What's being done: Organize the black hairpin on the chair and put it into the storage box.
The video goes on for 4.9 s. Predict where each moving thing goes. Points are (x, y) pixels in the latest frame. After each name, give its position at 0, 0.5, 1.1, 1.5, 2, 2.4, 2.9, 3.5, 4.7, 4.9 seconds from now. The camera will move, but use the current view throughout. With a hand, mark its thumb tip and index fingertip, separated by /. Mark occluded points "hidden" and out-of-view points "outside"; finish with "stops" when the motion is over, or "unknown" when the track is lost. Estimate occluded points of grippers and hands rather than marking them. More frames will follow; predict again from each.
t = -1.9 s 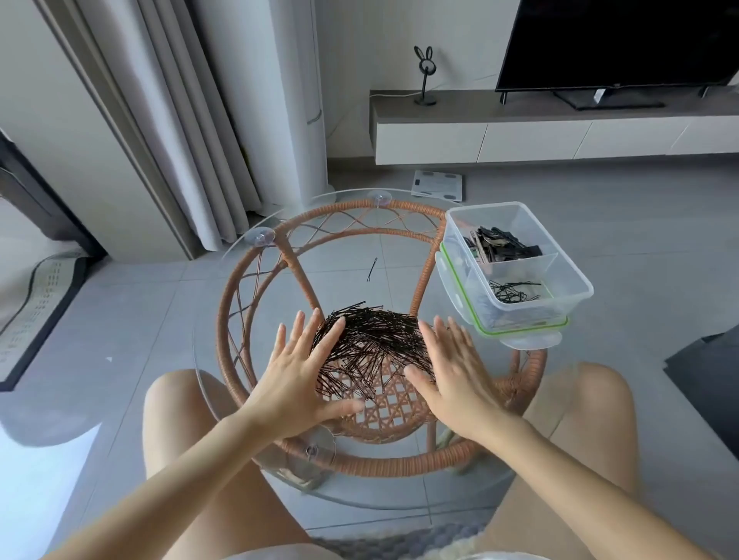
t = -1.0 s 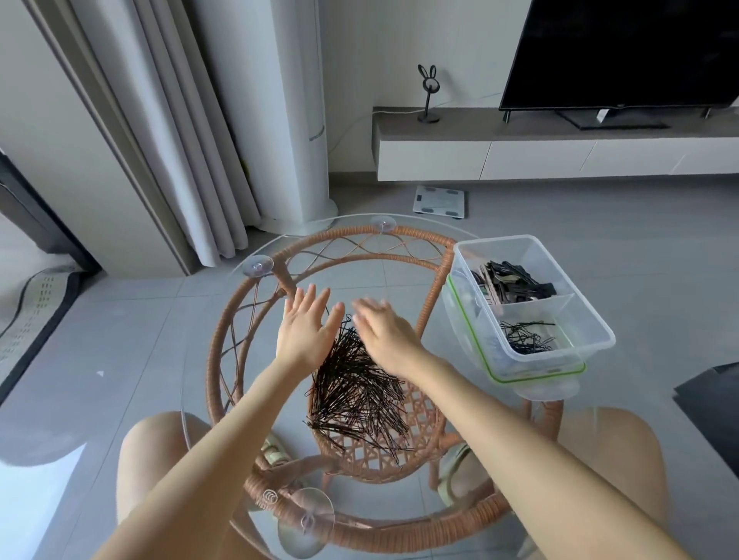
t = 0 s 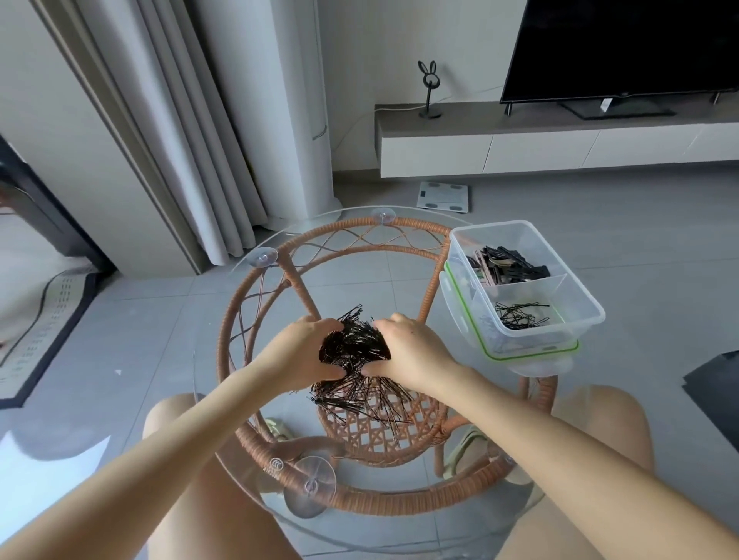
pile of black hairpins: (356, 364) (354, 363) (358, 368) (358, 368) (358, 368) (358, 368) (358, 368) (358, 368) (360, 348) (358, 365)
bunch of black hairpins: hidden (331, 337) (333, 303) (338, 298) (372, 287) (458, 270) (549, 297) hidden hidden hidden
bunch of black hairpins: hidden (375, 341) (397, 312) (411, 302) (539, 268) (520, 316) hidden hidden hidden hidden
bunch of black hairpins: hidden hidden hidden hidden hidden hidden hidden hidden (383, 330) (389, 315)
left hand: (346, 367)/(344, 316) (322, 335)/(337, 323) (310, 305)/(322, 300) (314, 300)/(326, 296) (349, 289)/(362, 287) (431, 271)/(450, 266) (536, 276)/(550, 282) (418, 277)/(425, 270) (325, 340)/(321, 347) (319, 327)/(323, 323)
right hand: (358, 366)/(376, 326) (382, 342)/(375, 334) (414, 315)/(409, 310) (427, 308)/(424, 303) (545, 267)/(544, 263) (520, 310)/(514, 310) (570, 280)/(558, 280) (466, 335)/(455, 296) (394, 330)/(389, 319) (405, 313)/(399, 304)

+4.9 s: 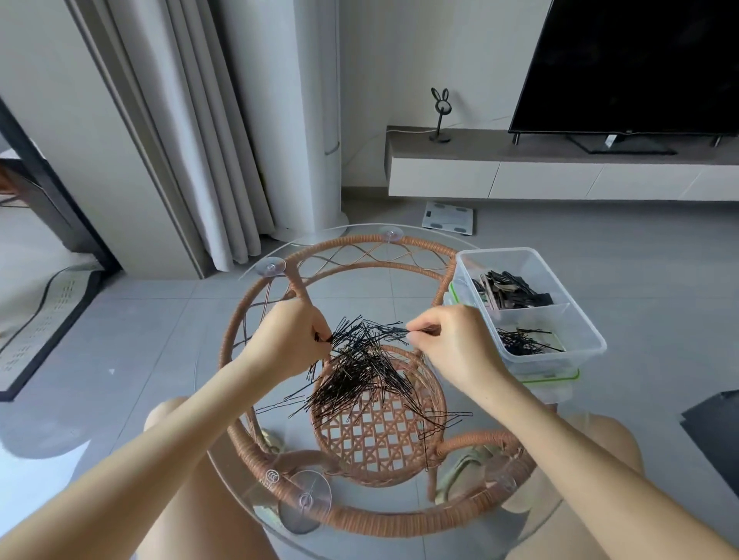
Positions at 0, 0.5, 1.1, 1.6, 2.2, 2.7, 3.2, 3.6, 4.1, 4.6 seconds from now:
pile of black hairpins: (356, 375) (356, 375) (356, 375) (356, 375) (356, 375) (361, 369) (368, 371) (372, 353) (368, 361) (361, 356)
bunch of black hairpins: (344, 337) (366, 324) (532, 302) (542, 334) hidden hidden hidden hidden hidden hidden
bunch of black hairpins: (395, 333) (524, 312) hidden hidden hidden hidden hidden hidden hidden hidden
left hand: (324, 340)/(328, 336) (356, 323)/(360, 317) (525, 288)/(527, 292) (536, 333)/(543, 319) (388, 282)/(394, 280) (350, 320)/(346, 303) (331, 336)/(332, 326) (359, 336)/(363, 317) (399, 409)/(344, 370) (365, 396)/(342, 394)
right hand: (410, 331)/(405, 322) (536, 311)/(528, 306) (571, 304)/(550, 301) (595, 308)/(569, 302) (464, 331)/(448, 310) (374, 327)/(373, 306) (440, 389)/(427, 366) (383, 351)/(378, 336) (359, 348)/(405, 351) (381, 355)/(393, 357)

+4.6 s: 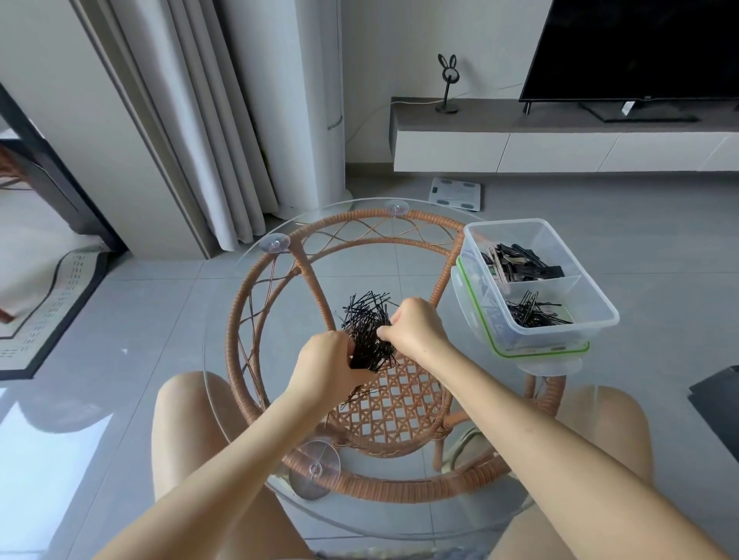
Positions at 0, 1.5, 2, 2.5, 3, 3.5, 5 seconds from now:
pile of black hairpins: (367, 330) (397, 308) (397, 308) (397, 308) (397, 308) (397, 308) (373, 354)
bunch of black hairpins: (358, 356) (403, 287) (537, 264) (553, 309) hidden hidden hidden
bunch of black hairpins: (376, 328) (555, 284) hidden hidden hidden hidden hidden
left hand: (372, 369)/(349, 367) (400, 294)/(392, 288) (534, 266)/(520, 268) (575, 294)/(537, 296) (535, 297)/(521, 295) (370, 279)/(374, 275) (351, 353)/(341, 344)
right hand: (387, 329)/(400, 330) (560, 292)/(564, 287) (579, 283)/(562, 281) (597, 277)/(580, 278) (561, 250)/(547, 258) (421, 295)/(412, 279) (385, 365)/(392, 322)

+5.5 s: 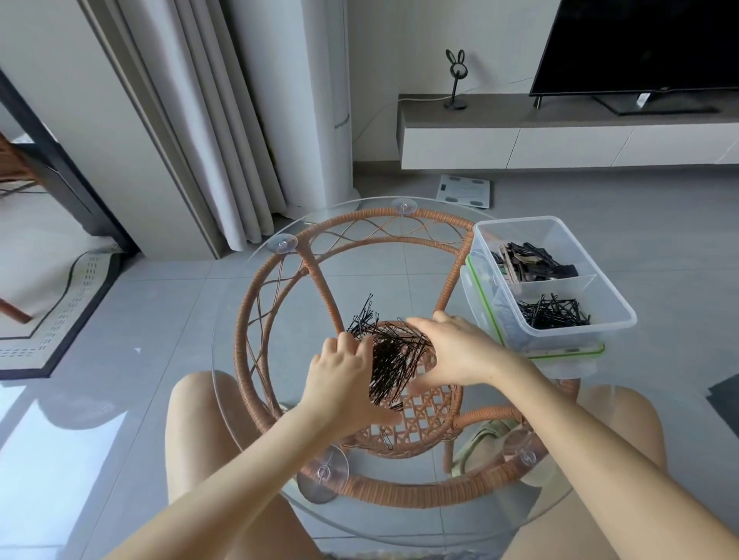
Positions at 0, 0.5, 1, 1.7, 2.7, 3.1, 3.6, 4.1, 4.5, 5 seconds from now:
pile of black hairpins: (387, 352) (384, 350) (366, 349) (379, 329) (379, 329) (379, 329) (379, 329) (384, 349) (381, 351) (389, 371)
bunch of black hairpins: hidden (367, 354) (357, 331) (346, 284) (573, 294) hidden hidden hidden hidden hidden
bunch of black hairpins: hidden (409, 354) (397, 351) (475, 281) hidden hidden hidden hidden hidden hidden
left hand: (401, 413)/(371, 331) (376, 360)/(373, 345) (349, 329)/(350, 321) (334, 285)/(337, 283) (560, 291)/(558, 293) (552, 281)/(559, 290) (364, 307)/(369, 286) (366, 309)/(378, 292) (419, 436)/(394, 337) (367, 336)/(359, 308)
right hand: (400, 393)/(403, 312) (397, 367)/(401, 334) (403, 348)/(412, 342) (482, 284)/(499, 286) (614, 282)/(590, 280) (594, 266)/(598, 289) (457, 329)/(458, 324) (426, 311)/(415, 307) (371, 300)/(380, 304) (437, 342)/(436, 330)

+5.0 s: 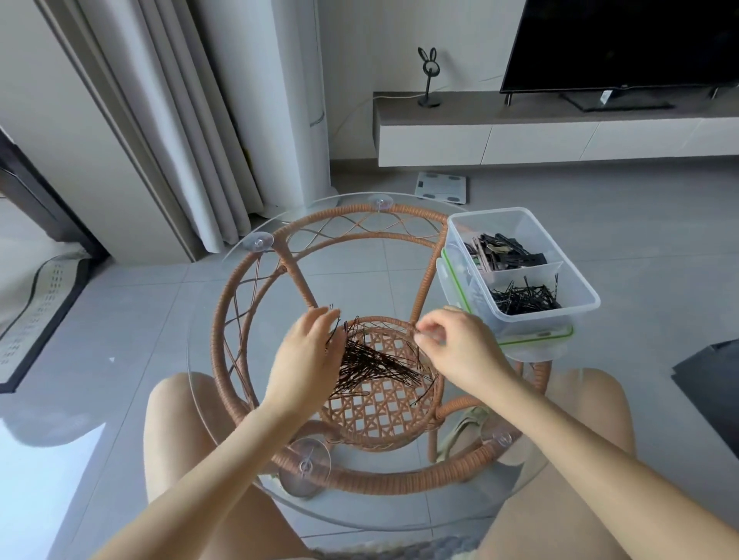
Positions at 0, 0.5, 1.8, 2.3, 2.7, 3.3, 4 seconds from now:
pile of black hairpins: (367, 363) (365, 360) (371, 364) (371, 364) (371, 364) (371, 364) (353, 347)
bunch of black hairpins: hidden hidden (356, 287) (514, 256) (536, 294) hidden hidden
bunch of black hairpins: hidden hidden (490, 242) (530, 288) hidden hidden hidden
left hand: (345, 330)/(337, 303) (354, 388)/(347, 330) (357, 291)/(354, 287) (514, 253)/(508, 257) (533, 301)/(537, 278) (386, 275)/(394, 274) (341, 350)/(326, 337)
right hand: (414, 332)/(413, 321) (376, 384)/(386, 335) (491, 246)/(489, 244) (540, 289)/(529, 272) (583, 267)/(561, 265) (443, 332)/(440, 313) (367, 330)/(364, 323)

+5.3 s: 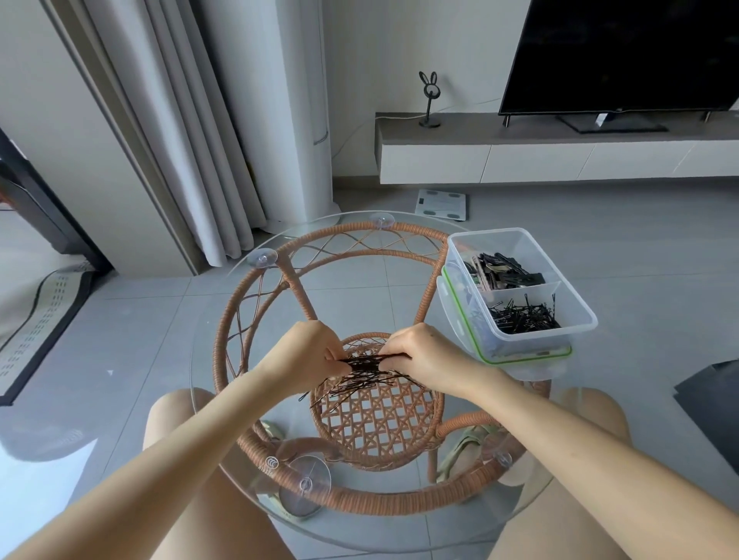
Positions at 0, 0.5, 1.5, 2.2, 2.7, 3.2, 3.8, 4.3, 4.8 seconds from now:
pile of black hairpins: (363, 374) (375, 381) (375, 381) (375, 381) (367, 381) (367, 382) (372, 372) (392, 399) (392, 399)
bunch of black hairpins: (349, 365) (350, 309) (530, 314) hidden hidden hidden hidden hidden hidden
bunch of black hairpins: (379, 359) (423, 301) hidden hidden hidden hidden hidden hidden hidden
bunch of black hairpins: hidden hidden hidden hidden hidden hidden (377, 369) (419, 323) (517, 289)
bunch of black hairpins: hidden hidden hidden hidden hidden hidden hidden (392, 382) (404, 335)
left hand: (351, 362)/(348, 357) (351, 310)/(351, 308) (526, 312)/(525, 302) (337, 348)/(316, 335) (330, 357)/(343, 340) (358, 394)/(357, 364) (366, 383)/(361, 351) (389, 376)/(383, 369) (395, 330)/(393, 330)
right hand: (378, 361)/(375, 363) (431, 308)/(425, 304) (576, 291)/(588, 306) (409, 334)/(416, 325) (395, 365)/(388, 340) (365, 410)/(381, 360) (382, 368)/(384, 372) (422, 331)/(421, 325) (513, 294)/(515, 290)

